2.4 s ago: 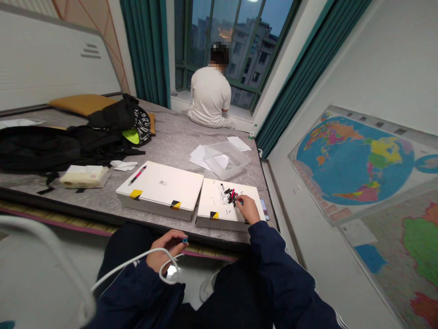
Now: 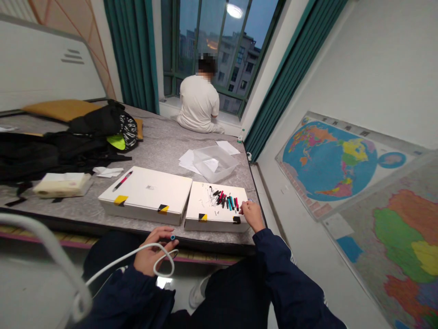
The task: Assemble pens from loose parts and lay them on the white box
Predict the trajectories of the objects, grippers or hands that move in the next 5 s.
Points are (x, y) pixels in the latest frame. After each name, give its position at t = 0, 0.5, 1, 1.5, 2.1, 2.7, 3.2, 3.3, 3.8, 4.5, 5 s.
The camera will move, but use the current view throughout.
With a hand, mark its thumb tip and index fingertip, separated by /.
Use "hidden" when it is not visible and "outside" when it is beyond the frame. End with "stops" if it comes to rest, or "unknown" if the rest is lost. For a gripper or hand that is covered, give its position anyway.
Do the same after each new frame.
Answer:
teal pen barrel with black grip: (172, 239) (182, 242) (175, 248) (172, 244) (176, 238) (182, 241) (178, 244) (178, 244) (173, 241) (172, 240) (178, 240)
left hand: (176, 240)/(172, 240) (189, 244)/(183, 242) (177, 252)/(171, 250) (173, 246)/(169, 245) (176, 240)/(177, 234) (182, 245)/(182, 240) (180, 246)/(180, 241) (180, 246)/(179, 241) (176, 242)/(174, 238) (172, 239)/(171, 240) (180, 241)/(178, 238)
right hand: (244, 203)/(240, 212) (244, 213)/(241, 212) (232, 207)/(229, 205) (217, 211)/(218, 209) (208, 214)/(207, 216) (187, 241)/(186, 235) (185, 242)/(186, 240) (185, 243)/(185, 241) (205, 206)/(203, 203) (197, 206)/(198, 204) (203, 208)/(199, 207)

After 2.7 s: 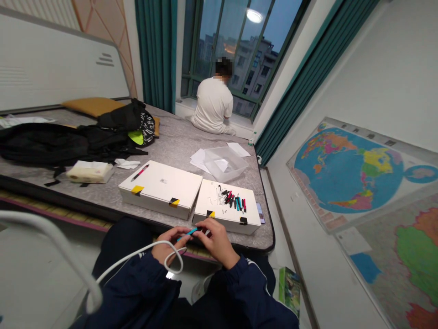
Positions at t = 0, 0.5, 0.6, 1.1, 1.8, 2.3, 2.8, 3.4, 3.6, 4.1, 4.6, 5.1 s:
teal pen barrel with black grip: (191, 232) (187, 235) (187, 235) (182, 231) (181, 231) (186, 231) (190, 228) (193, 223) (195, 221) (206, 232) stops
left hand: (191, 236)/(191, 232) (189, 237)/(189, 233) (189, 237)/(188, 233) (186, 233)/(184, 229) (182, 230)/(180, 231) (189, 232)/(186, 230) unknown
right hand: (196, 233)/(195, 228) (194, 234)/(194, 232) (194, 235)/(194, 233) (213, 203)/(211, 200) (205, 203)/(206, 201) (211, 205)/(207, 203) (212, 207)/(210, 204) (203, 205)/(200, 204) (204, 209)/(201, 208) (214, 225)/(211, 223) (215, 227)/(211, 225) (212, 229)/(208, 226)

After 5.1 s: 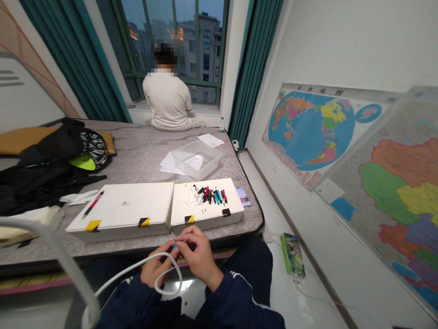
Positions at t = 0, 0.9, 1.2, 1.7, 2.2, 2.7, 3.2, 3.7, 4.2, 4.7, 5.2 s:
teal pen barrel with black grip: (174, 248) (176, 249) (184, 240) (191, 238) (196, 236) (193, 238) (192, 239) (193, 241) (201, 236) stops
left hand: (181, 248)/(183, 243) (183, 251)/(185, 245) (185, 251)/(183, 243) (186, 251)/(186, 247) (188, 251)/(187, 246) (187, 250)/(186, 248) (188, 250)/(188, 248) (189, 250)/(189, 248) (193, 249)/(191, 253) (183, 203)/(186, 197) (186, 199)/(185, 199)
right hand: (178, 242)/(173, 241) (182, 242)/(178, 240) (194, 230)/(192, 228) (191, 236)/(193, 226) (200, 230)/(207, 225) (196, 235)/(201, 230) (195, 238)/(199, 233) (194, 241)/(197, 235) (204, 235)/(207, 230) (204, 240)/(207, 231) (200, 241)/(201, 235)

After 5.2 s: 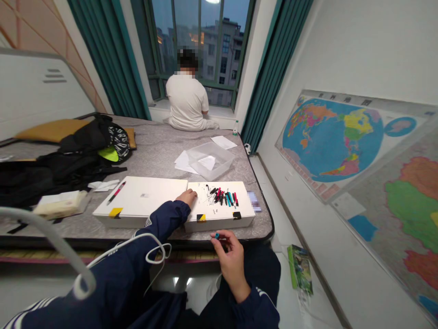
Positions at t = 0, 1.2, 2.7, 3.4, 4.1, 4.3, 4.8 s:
teal pen barrel with black grip: (218, 236) (189, 266) (166, 260) (153, 246) (154, 244) (154, 242) (152, 252)
left hand: (200, 198)/(199, 198) (185, 266)/(191, 262) (165, 268)/(177, 259) (154, 252)/(163, 244) (154, 251)/(163, 243) (153, 249)/(163, 242) (152, 253)/(159, 247)
right hand: (214, 240)/(216, 235) (189, 271)/(188, 264) (226, 210)/(224, 207) (232, 199)/(231, 197) (236, 204)/(235, 205) (236, 207)/(235, 206) (235, 208)/(236, 208)

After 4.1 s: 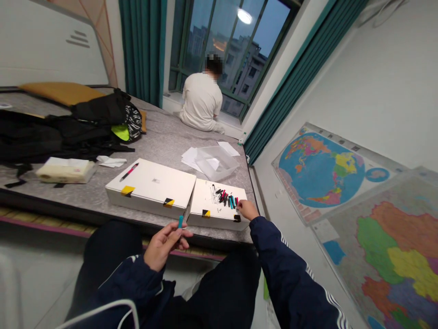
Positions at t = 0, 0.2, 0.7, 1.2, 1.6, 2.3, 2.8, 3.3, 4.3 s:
teal pen barrel with black grip: (180, 225) (180, 223) (183, 230) (185, 238) (186, 234) (192, 238) (195, 243) (196, 239) (201, 245)
thin pen ink refill: hidden hidden hidden hidden hidden hidden hidden (235, 207) (211, 237)
left hand: (182, 230)/(185, 226) (182, 229)/(185, 225) (185, 231)/(187, 228) (187, 236)/(190, 233) (188, 237)/(189, 233) (193, 242)/(194, 237) (197, 247)/(198, 242) (197, 242)/(199, 239) (202, 249)/(207, 241)
right hand: (239, 207)/(238, 208) (238, 210)/(237, 209) (237, 211)/(238, 212) (236, 209)/(237, 210) (238, 208)/(239, 209) (238, 213)/(239, 208) (235, 213)/(236, 209) (231, 206)/(232, 210) (205, 240)/(209, 239)

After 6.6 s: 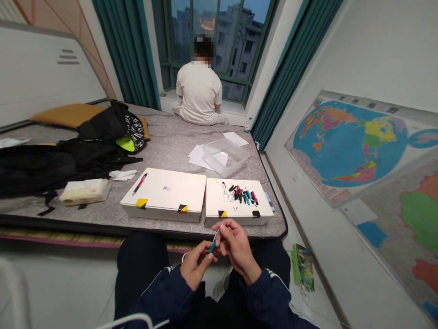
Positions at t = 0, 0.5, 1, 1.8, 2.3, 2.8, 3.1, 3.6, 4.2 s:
teal pen barrel with black grip: (212, 247) (221, 263) (223, 266) hidden hidden hidden hidden hidden (210, 269)
thin pen ink refill: (216, 235) (226, 253) (229, 256) (222, 265) (222, 265) (219, 269) (213, 272) (219, 270) (215, 257)
small white pen clicker piece: (220, 228) (231, 249) (235, 250) (227, 264) (227, 265) (223, 269) (219, 273) (224, 271) (239, 211)
left hand: (215, 254)/(218, 250) (225, 271)/(228, 265) (227, 275)/(231, 267) (222, 267)/(219, 285) (220, 266)/(214, 287) (219, 270)/(213, 293) (211, 268)/(210, 299) (217, 269)/(209, 295) (213, 259)/(211, 285)
right hand: (222, 225)/(219, 227) (237, 243)/(236, 243) (237, 250)/(236, 249) (226, 267)/(226, 268) (228, 270)/(225, 270) (225, 274)/(222, 275) (221, 277)/(217, 281) (226, 274)/(222, 274) (241, 214)/(240, 210)

